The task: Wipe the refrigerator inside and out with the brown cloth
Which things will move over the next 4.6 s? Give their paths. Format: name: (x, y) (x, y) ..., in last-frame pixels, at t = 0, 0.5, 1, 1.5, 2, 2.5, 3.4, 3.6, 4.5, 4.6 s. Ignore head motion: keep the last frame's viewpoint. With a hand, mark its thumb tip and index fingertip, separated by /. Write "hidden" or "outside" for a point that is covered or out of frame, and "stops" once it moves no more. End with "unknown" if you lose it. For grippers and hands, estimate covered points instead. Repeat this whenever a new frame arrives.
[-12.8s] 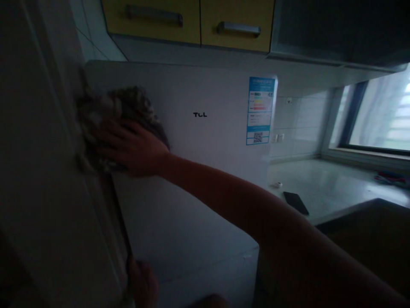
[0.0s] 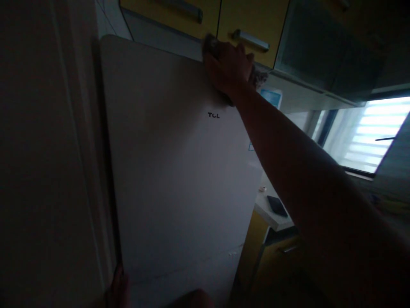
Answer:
brown patterned cloth: (232, 68) (136, 107) (143, 236) (155, 231) (139, 134) (209, 168) (159, 116) (182, 189) (133, 101) (144, 66)
right hand: (204, 53)/(216, 72) (98, 146)/(91, 122) (136, 262)/(122, 263) (188, 223)/(189, 202) (237, 197)/(250, 186) (237, 198)/(250, 187) (239, 202)/(255, 194) (240, 203)/(255, 194) stops

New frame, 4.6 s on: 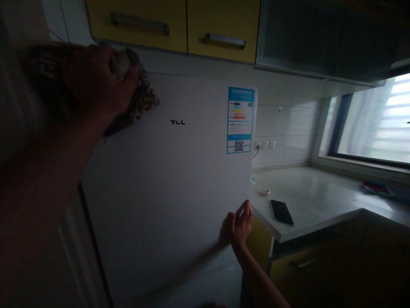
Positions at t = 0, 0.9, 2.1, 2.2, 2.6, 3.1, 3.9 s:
brown patterned cloth: (96, 86) (245, 120) (160, 213) (154, 229) (117, 165) (142, 230) (144, 269)
left hand: (136, 65)/(109, 57) (265, 135)/(264, 126) (175, 226)/(184, 217) (172, 240)/(179, 235) (145, 162)/(140, 144) (156, 243)/(163, 244) (161, 277)/(165, 277)

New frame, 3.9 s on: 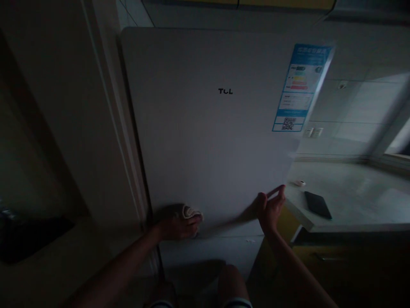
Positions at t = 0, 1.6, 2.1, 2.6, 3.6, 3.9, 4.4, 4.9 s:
brown patterned cloth: (181, 219) hidden (179, 222) (176, 209) (169, 177) (227, 147) (234, 222) (252, 112)
right hand: (261, 194)/(282, 186) (264, 196)/(284, 188) (264, 196)/(282, 187) (264, 197)/(283, 188) (265, 195)/(280, 187) (277, 197)/(281, 187) (277, 219)/(276, 204) (270, 219)/(267, 211)

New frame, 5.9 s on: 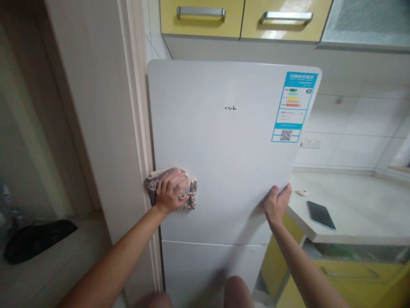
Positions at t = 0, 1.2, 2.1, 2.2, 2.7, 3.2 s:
brown patterned cloth: (173, 189) (205, 172) (163, 133) (164, 110) (249, 65) (297, 135)
left hand: (189, 193)/(189, 180) (219, 185)/(224, 178) (181, 132)/(181, 117) (182, 101)/(175, 86) (282, 71)/(279, 51) (318, 150)/(323, 143)

